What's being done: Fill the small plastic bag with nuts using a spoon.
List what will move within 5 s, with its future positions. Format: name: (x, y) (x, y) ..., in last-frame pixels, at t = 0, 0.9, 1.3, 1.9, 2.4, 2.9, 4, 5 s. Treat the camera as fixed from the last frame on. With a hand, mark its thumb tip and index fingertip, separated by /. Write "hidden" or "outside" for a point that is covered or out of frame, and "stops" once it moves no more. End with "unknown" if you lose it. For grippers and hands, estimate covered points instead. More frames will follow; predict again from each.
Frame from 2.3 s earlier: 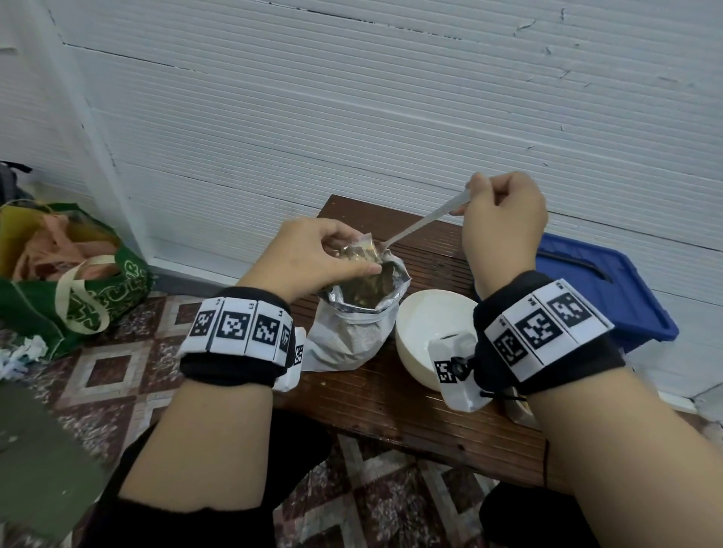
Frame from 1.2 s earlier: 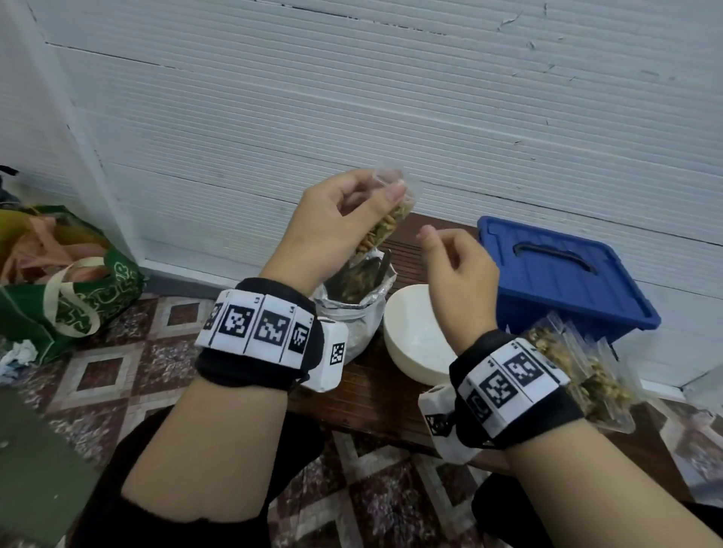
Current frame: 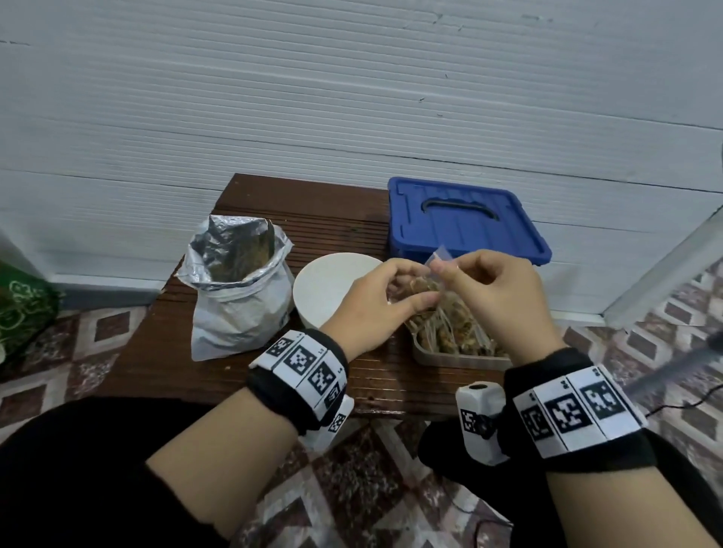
small clear plastic bag: (427, 282) (549, 293) (497, 276) (487, 292) (481, 285) (481, 285) hidden hidden
small clear plastic bag: hidden hidden hidden hidden hidden hidden (386, 254) (410, 289)
left hand: (436, 299)/(431, 274) (429, 306)/(427, 283) (423, 305)/(423, 285) (407, 290)/(409, 272) (366, 314)/(357, 279) (349, 332)/(346, 304) (384, 257)/(363, 236) (421, 330)/(424, 267)
right hand: (432, 259)/(438, 277) (573, 249)/(571, 268) (507, 238)/(508, 262) (478, 247)/(485, 260) (492, 227)/(490, 227) (453, 235)/(455, 227) (399, 282)/(400, 286) (420, 264)/(432, 241)

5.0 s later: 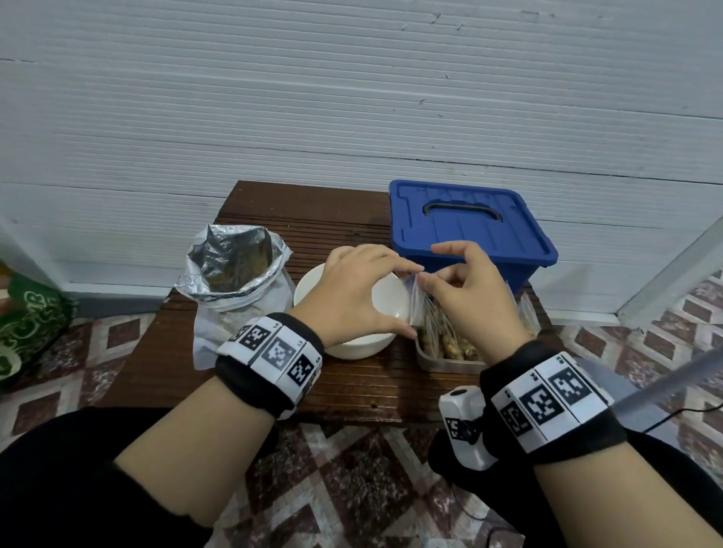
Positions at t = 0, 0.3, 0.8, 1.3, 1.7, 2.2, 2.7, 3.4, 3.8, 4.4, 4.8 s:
metal spoon: hidden hidden hidden hidden (252, 257) (291, 233) (280, 207) (266, 158) (274, 203) (283, 250) (306, 207)
small clear plastic bag: (409, 296) (398, 283) (254, 160) (191, 243) (196, 243) (184, 235) (200, 244) (171, 230) (178, 237) (180, 229) (185, 231)
left hand: (421, 338)/(423, 272) (420, 308)/(409, 268) (296, 164)/(261, 119) (222, 263)/(211, 226) (223, 267)/(213, 224) (212, 261)/(199, 209) (237, 270)/(227, 222) (206, 230)/(196, 212) (216, 242)/(208, 221) (213, 232)/(205, 208) (215, 248)/(201, 210)
right hand: (419, 270)/(431, 247) (421, 260)/(427, 249) (335, 239)/(334, 248) (246, 238)/(255, 248) (254, 238)/(259, 250) (336, 185)/(333, 202) (326, 153)/(329, 170) (317, 98)/(312, 113) (238, 261)/(255, 275) (326, 197)/(325, 214) (367, 159)/(365, 179)

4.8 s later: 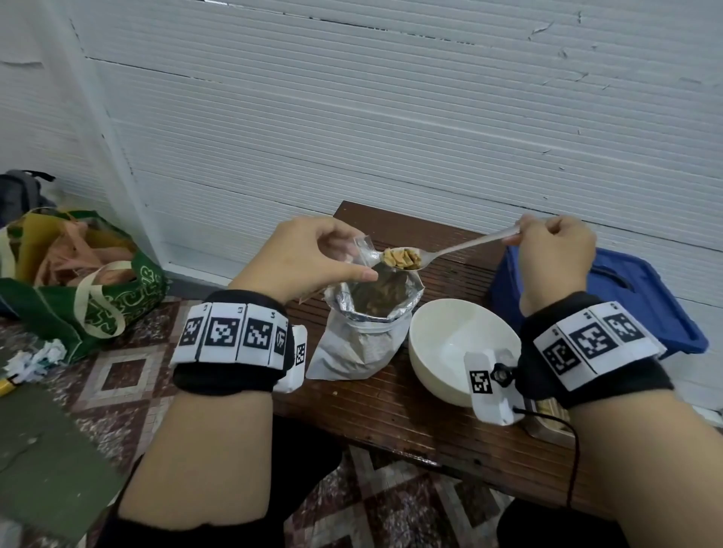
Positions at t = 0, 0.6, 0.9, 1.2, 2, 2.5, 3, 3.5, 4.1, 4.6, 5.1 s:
metal spoon: (452, 249) (439, 199) (432, 246) (432, 253) (433, 269) (437, 228) (466, 204) hidden hidden hidden hidden
small clear plastic bag: (352, 255) (349, 247) (342, 269) (340, 271) (339, 257) (358, 259) (336, 253) (378, 247) (557, 313) (604, 346) (603, 364)
left hand: (379, 277)/(366, 238) (385, 255)/(368, 233) (376, 259)/(361, 242) (377, 261)/(361, 246) (371, 266)/(359, 238) (387, 283)/(376, 244) (369, 247)/(358, 230) (408, 222)/(401, 201) (587, 318)/(576, 274) (599, 381)/(587, 329) (563, 356)/(541, 311)
right hand: (527, 215)/(526, 234) (503, 152)/(504, 169) (483, 200)/(486, 223) (389, 292)/(399, 304) (503, 230)/(504, 251) (501, 177)/(501, 196) (545, 166)/(544, 185) (403, 282)/(412, 293) (593, 278)/(591, 319) (638, 308)/(618, 343) (604, 322)/(604, 349)

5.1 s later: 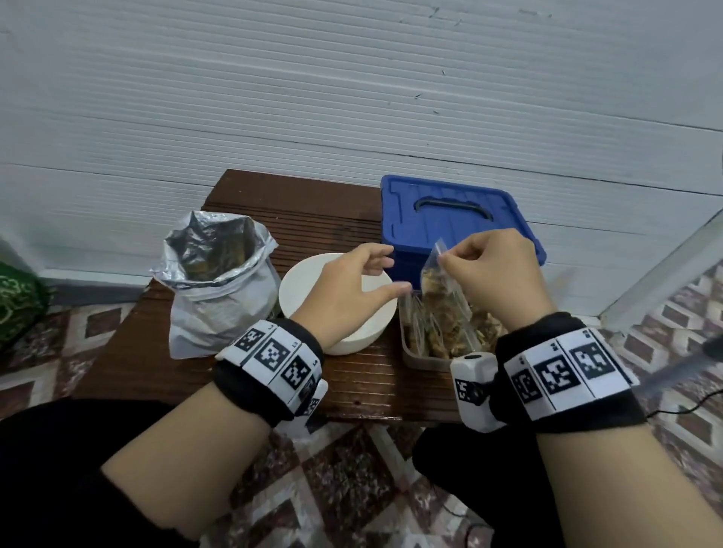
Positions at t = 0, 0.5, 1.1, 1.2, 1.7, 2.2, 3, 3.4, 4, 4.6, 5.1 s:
small clear plastic bag: (441, 288) (429, 290) (436, 292) (434, 292) (432, 299) (425, 302) stops
small clear plastic bag: hidden hidden hidden hidden hidden hidden (365, 271) (366, 233) (379, 253) (397, 279) (390, 270)
left hand: (409, 288)/(394, 248) (371, 268)/(367, 246) (366, 265)/(362, 246) (365, 265)/(361, 245) (354, 267)/(349, 249) (350, 338)/(347, 298) (369, 290)/(354, 264) (380, 245)/(372, 254) (377, 250)/(359, 226) (411, 327)/(415, 254) (411, 300)/(399, 261)
right hand: (440, 248)/(444, 274) (443, 247)/(445, 259) (443, 255)/(448, 268) (441, 256)/(447, 265) (438, 260)/(448, 260) (427, 243)/(442, 240) (408, 249)/(417, 246) (399, 253)/(402, 259) (416, 252)/(415, 270) (410, 255)/(411, 274) (416, 239)/(411, 265)

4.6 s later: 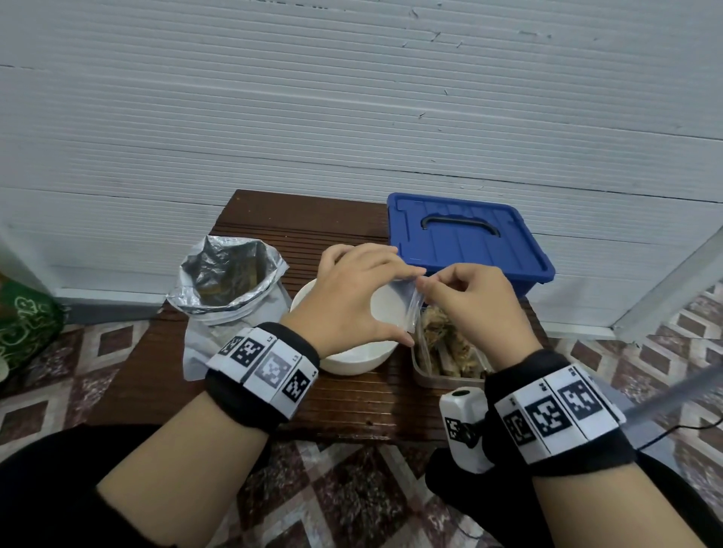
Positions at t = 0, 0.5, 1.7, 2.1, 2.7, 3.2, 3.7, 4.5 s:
metal spoon: hidden hidden hidden hidden (277, 267) (300, 225) (240, 202) hidden
small clear plastic bag: (407, 299) (400, 291) (185, 252) (172, 258) (176, 243) (184, 253) (196, 247) (170, 267)
left hand: (422, 348)/(424, 274) (422, 321)/(408, 281) (212, 278)/(204, 256) (200, 286)/(200, 268) (210, 265)/(195, 241) (213, 283)/(201, 239) (237, 270)/(221, 238) (210, 267)/(205, 245)
right hand: (420, 275)/(421, 294) (425, 261)/(420, 286) (219, 268)/(228, 287) (244, 289)/(250, 302) (327, 223)/(313, 244) (354, 178)/(340, 202) (275, 149)/(259, 167) (234, 242)/(238, 256)

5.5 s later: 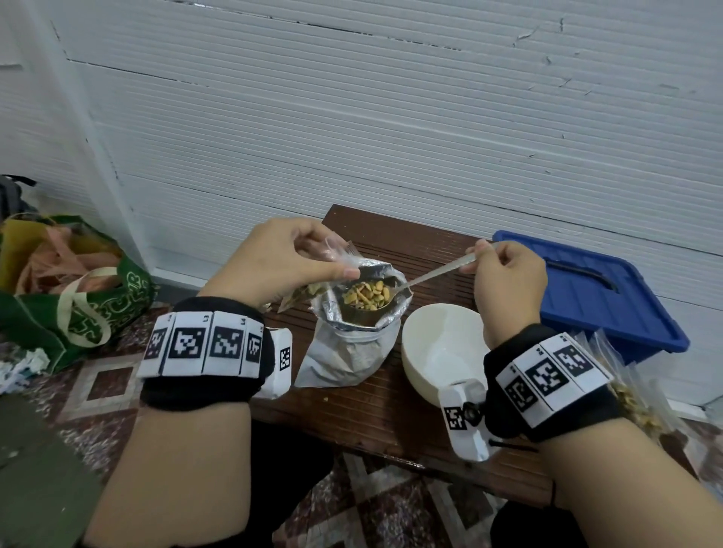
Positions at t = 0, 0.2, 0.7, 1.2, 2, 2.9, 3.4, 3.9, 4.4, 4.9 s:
metal spoon: (418, 280) (436, 256) (420, 241) (421, 207) hidden (441, 258) (420, 233) (441, 205) (406, 295) (513, 298)
small clear plastic bag: (325, 271) (333, 265) (353, 268) (338, 264) (332, 280) (328, 275) (356, 267) (331, 267) (337, 248) (423, 250)
left hand: (363, 277)/(352, 250) (357, 289)/(346, 256) (380, 300)/(367, 259) (369, 274)/(353, 252) (368, 285)/(357, 264) (367, 291)/(355, 254) (383, 294)/(368, 256) (366, 266)/(352, 248) (370, 235)/(360, 215) (465, 233)/(452, 205)
right hand: (486, 241)/(466, 259) (504, 220)/(483, 237) (474, 197)/(458, 218) (477, 160)/(461, 166) (376, 290)/(381, 307) (508, 224)/(488, 241) (475, 182)/(462, 204) (512, 160)/(490, 166) (424, 264)/(418, 274) (595, 277)/(578, 288)

